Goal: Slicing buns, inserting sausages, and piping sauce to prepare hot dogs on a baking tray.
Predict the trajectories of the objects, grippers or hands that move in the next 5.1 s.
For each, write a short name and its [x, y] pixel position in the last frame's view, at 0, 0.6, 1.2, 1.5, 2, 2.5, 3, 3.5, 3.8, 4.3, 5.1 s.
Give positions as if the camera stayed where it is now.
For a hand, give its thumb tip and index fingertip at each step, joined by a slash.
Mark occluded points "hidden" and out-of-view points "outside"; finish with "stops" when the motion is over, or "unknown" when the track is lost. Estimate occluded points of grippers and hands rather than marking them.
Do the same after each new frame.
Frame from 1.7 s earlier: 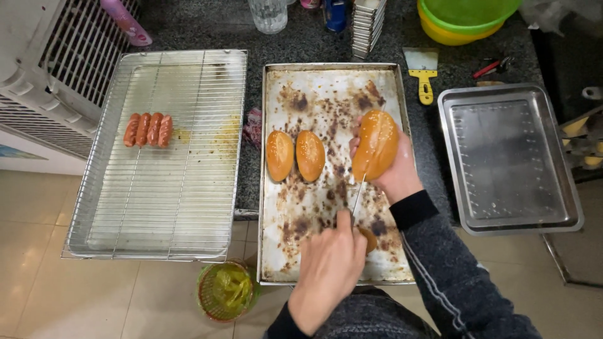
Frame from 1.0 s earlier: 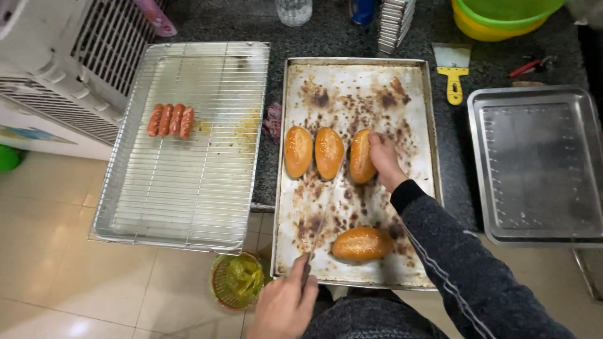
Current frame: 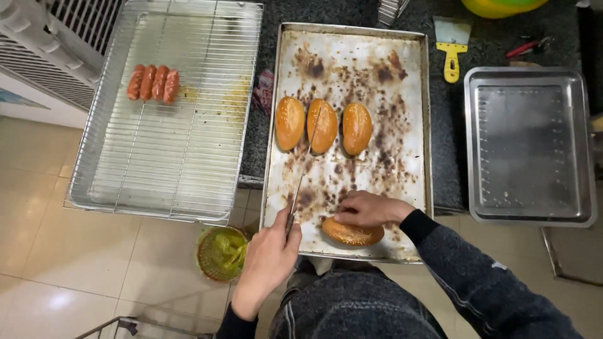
long serrated knife with dark handle: [301, 181] [323, 183] [400, 121] [396, 121] [387, 130] [376, 131] [374, 151] [377, 148] [379, 146] [378, 165] [384, 177]
sesame bun: [352, 231] [416, 154] [420, 117] [414, 115] [413, 110] [403, 116] [409, 122] [408, 134] [413, 138] [417, 141] [439, 144]
left hand: [297, 225]/[291, 205] [321, 212]/[321, 192] [387, 186]/[375, 165] [384, 185]/[373, 163] [370, 193]/[365, 180] [365, 183]/[360, 168] [365, 203]/[353, 183] [370, 196]/[360, 180] [370, 198]/[359, 180] [368, 212]/[361, 198] [373, 227]/[361, 210]
right hand: [333, 218]/[342, 219] [413, 115]/[373, 120] [420, 86]/[378, 86] [411, 88]/[372, 88] [406, 88]/[374, 91] [393, 94]/[360, 100] [398, 91]/[369, 97] [395, 96]/[368, 101] [396, 97]/[365, 103] [400, 95]/[376, 98] [404, 99]/[384, 100]

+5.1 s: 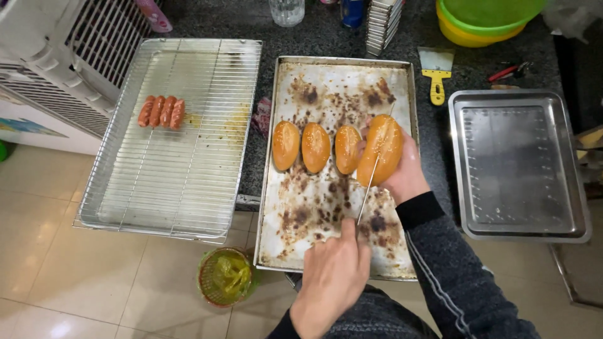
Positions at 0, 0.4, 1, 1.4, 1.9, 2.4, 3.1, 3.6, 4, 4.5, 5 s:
long serrated knife with dark handle: [367, 191] [372, 192] [378, 210] [264, 223] [220, 204] [229, 204] stops
sesame bun: [380, 151] [383, 151] [397, 140] [372, 147] [320, 175] [291, 182] [286, 191] [291, 192] [287, 195] [275, 194] [286, 194]
left hand: [360, 241]/[351, 225] [369, 238]/[360, 224] [377, 259]/[364, 244] [252, 272]/[245, 250] [207, 238]/[202, 232] [215, 232]/[209, 223] [284, 203]/[271, 163] [283, 203]/[277, 160] [277, 208]/[271, 166] [267, 205]/[261, 164] [188, 136]/[176, 127]
right hand: [388, 121]/[370, 122] [382, 123]/[373, 125] [394, 119]/[385, 120] [383, 132]/[378, 130] [330, 144]/[318, 144] [295, 153]/[285, 158] [288, 181]/[298, 163] [299, 186]/[308, 168] [291, 193]/[300, 171] [278, 200]/[285, 167] [284, 188]/[303, 172]

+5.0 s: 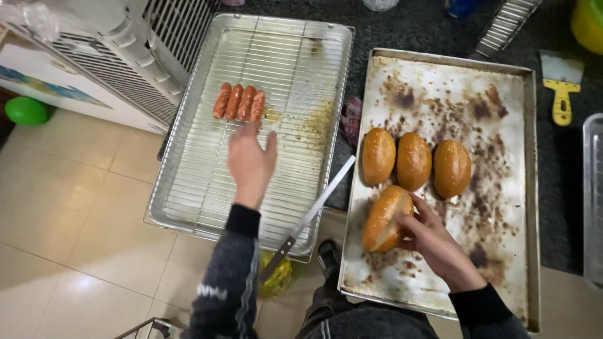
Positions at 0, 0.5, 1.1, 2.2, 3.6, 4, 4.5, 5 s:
sesame bun: [387, 218] [400, 221] [410, 227] [490, 236] [498, 234] stops
red scored sausage: [257, 106] [260, 101] [294, 110] [487, 232] [502, 235] [506, 233] [512, 232] [512, 232]
left hand: [274, 137]/[261, 125] [262, 112]/[247, 120] [294, 124]/[293, 126] [477, 250]/[461, 237] [494, 248]/[466, 231] [369, 199]/[362, 187] [246, 99]/[241, 95] [251, 101]/[244, 101]
right hand: [393, 215]/[403, 192] [410, 215]/[417, 200] [421, 220]/[428, 202] [483, 235]/[487, 207] [499, 230]/[498, 216] [503, 191]/[502, 182] [461, 193]/[457, 187] [447, 199]/[444, 195]

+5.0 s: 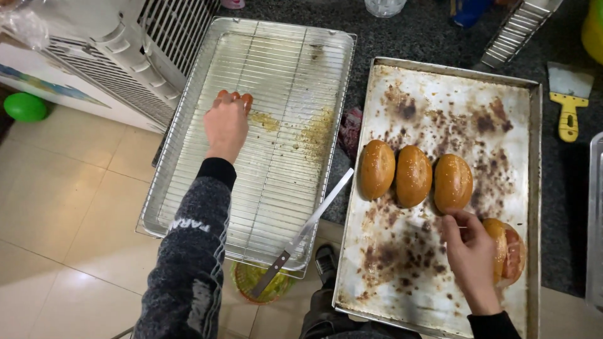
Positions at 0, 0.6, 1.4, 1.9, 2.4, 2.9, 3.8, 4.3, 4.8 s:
sesame bun: [453, 184] [453, 184] [453, 184] [453, 184] [453, 184] [453, 184] [447, 184] [445, 206] [435, 241]
red scored sausage: [246, 102] [246, 102] [246, 102] [246, 102] [246, 101] [276, 116] [367, 235] [433, 242] [452, 249]
left hand: [247, 108]/[241, 108] [178, 168]/[176, 165] [228, 311]/[202, 294] [190, 187]/[185, 186] [240, 109]/[243, 102] [277, 120]/[277, 118] [371, 243]/[358, 235] [430, 249]/[418, 239] [453, 258]/[442, 251]
right hand: [446, 219]/[444, 213] [395, 200]/[392, 192] [351, 229]/[343, 223] [378, 212]/[373, 208] [426, 214]/[420, 209] [465, 195]/[461, 189] [451, 172]/[461, 170] [449, 208]/[455, 187] [444, 244]/[434, 216]

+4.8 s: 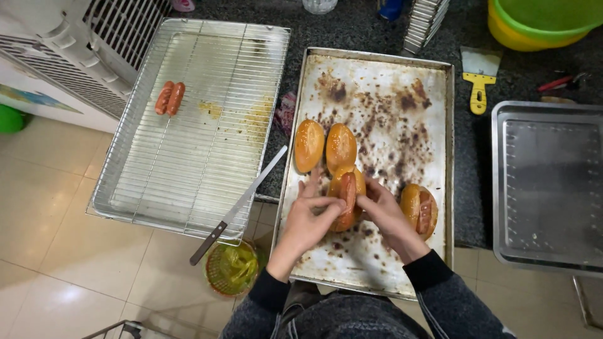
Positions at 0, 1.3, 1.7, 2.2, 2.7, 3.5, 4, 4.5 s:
sesame bun: [346, 196] [377, 204] stops
sesame bun: [340, 147] [340, 147] [340, 147] [340, 147] [334, 143] [339, 147] [330, 173] [329, 200]
red scored sausage: [348, 195] [378, 202] stops
red scored sausage: [175, 98] [175, 98] [175, 98] [175, 98] [180, 91] [195, 88] [269, 144] [281, 173]
left hand: [349, 203]/[347, 202] [362, 205]/[356, 198] [369, 216]/[359, 205] [232, 153]/[228, 147] [179, 101]/[171, 104] [195, 91]/[198, 105] [259, 148]/[269, 155] [273, 178]/[283, 179]
right hand: [355, 199]/[353, 178] [385, 197]/[396, 191] [389, 205]/[393, 195] [356, 148]/[369, 134] [337, 126]/[355, 131] [336, 144]/[355, 138] [326, 167]/[339, 160] [331, 177]/[334, 169]

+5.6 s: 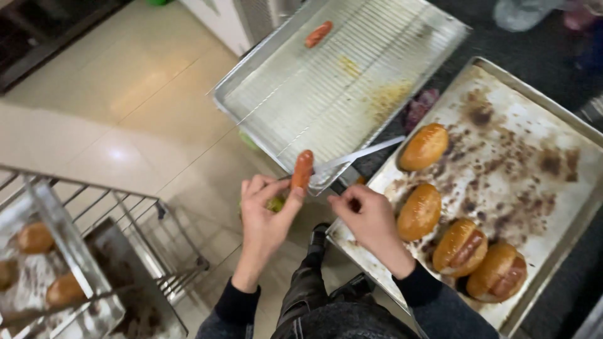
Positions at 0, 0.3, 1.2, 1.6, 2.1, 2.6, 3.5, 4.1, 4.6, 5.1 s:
sesame bun: [418, 212] [418, 212] [418, 209] [415, 211] [409, 199] [417, 195] [418, 194] [427, 217] stops
red scored sausage: [301, 172] [257, 188] [375, 196] [402, 202] [417, 202] [421, 195] [420, 191] [434, 216] [435, 222] [435, 222]
left hand: [302, 192]/[296, 188] [261, 207]/[256, 205] [368, 210]/[363, 207] [394, 214]/[388, 210] [411, 210]/[407, 211] [415, 212]/[403, 202] [412, 207]/[400, 187] [419, 213]/[409, 210] [380, 168]/[381, 164] [312, 38]/[308, 37]
right hand: [331, 202]/[339, 207] [309, 219]/[310, 216] [407, 212]/[440, 202] [409, 212]/[425, 205] [421, 209]/[424, 195] [425, 214]/[434, 190] [420, 202]/[431, 191] [434, 227]/[449, 216] [451, 185]/[465, 176] [439, 136]/[450, 150]

